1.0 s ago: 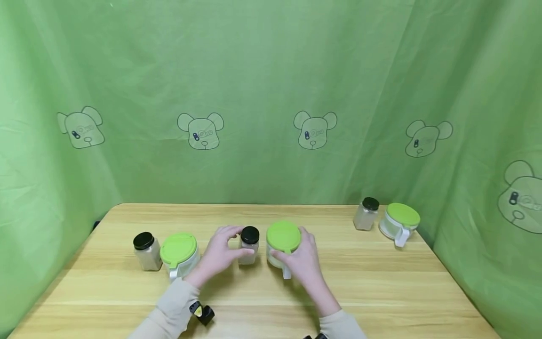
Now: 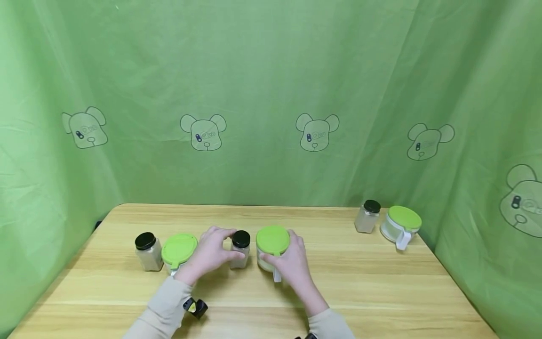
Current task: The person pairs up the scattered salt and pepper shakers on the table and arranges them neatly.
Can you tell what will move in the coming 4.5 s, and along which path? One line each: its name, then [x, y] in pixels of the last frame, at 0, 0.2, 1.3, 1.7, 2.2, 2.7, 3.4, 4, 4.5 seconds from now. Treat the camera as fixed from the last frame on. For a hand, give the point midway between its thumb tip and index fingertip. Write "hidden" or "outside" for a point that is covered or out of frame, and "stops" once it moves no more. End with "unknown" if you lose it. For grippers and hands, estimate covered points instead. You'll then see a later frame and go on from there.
left hand: [254, 241] [252, 241] [251, 242] [251, 242] [251, 243] [252, 241] [254, 230] [260, 230] [276, 239]
right hand: [286, 241] [285, 242] [281, 246] [282, 247] [282, 247] [282, 244] [294, 228] [310, 226] [319, 231]

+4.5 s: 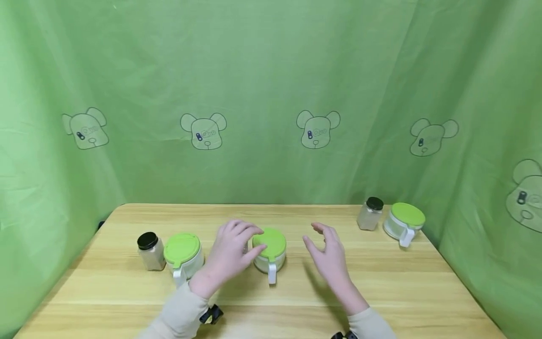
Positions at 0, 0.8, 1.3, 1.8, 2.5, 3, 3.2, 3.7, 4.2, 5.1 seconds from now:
left hand: [278, 238] [314, 246] [333, 242] [345, 236] [358, 232] [364, 226] [366, 222] [375, 215] [377, 209] [376, 206]
right hand: [321, 229] [343, 232] [359, 232] [370, 234] [394, 228] [412, 227] [418, 226] [429, 221] [430, 210] [425, 213]

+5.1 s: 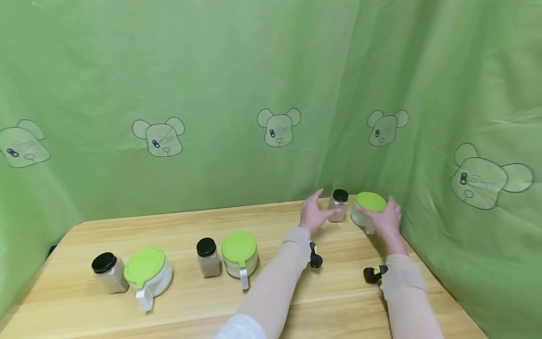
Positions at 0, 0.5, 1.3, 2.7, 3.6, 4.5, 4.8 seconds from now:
glass shaker with black lid: [338, 205] [338, 206] [338, 206] [339, 206] [333, 211] [331, 216] [329, 218]
left hand: [343, 198] [351, 199] [350, 200] [352, 200] [349, 205] [345, 209] [344, 212]
right hand: [387, 201] [386, 204] [384, 204] [387, 202] [382, 201] [377, 201] [375, 203]

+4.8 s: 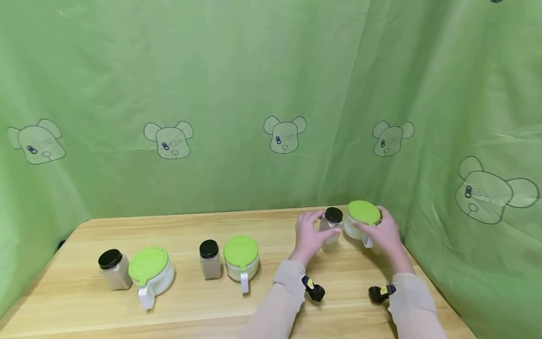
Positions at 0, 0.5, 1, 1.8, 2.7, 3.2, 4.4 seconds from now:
glass shaker with black lid: [331, 225] [327, 228] [325, 232] [320, 238] [314, 246] [310, 247] [306, 252]
seasoning pot with green lid: [362, 220] [363, 224] [363, 232] [361, 237] [353, 244] [347, 246] [336, 253]
left hand: [346, 219] [343, 222] [340, 226] [335, 231] [327, 238] [324, 239] [319, 243]
right hand: [379, 212] [378, 215] [379, 222] [377, 228] [367, 236] [361, 237] [350, 243]

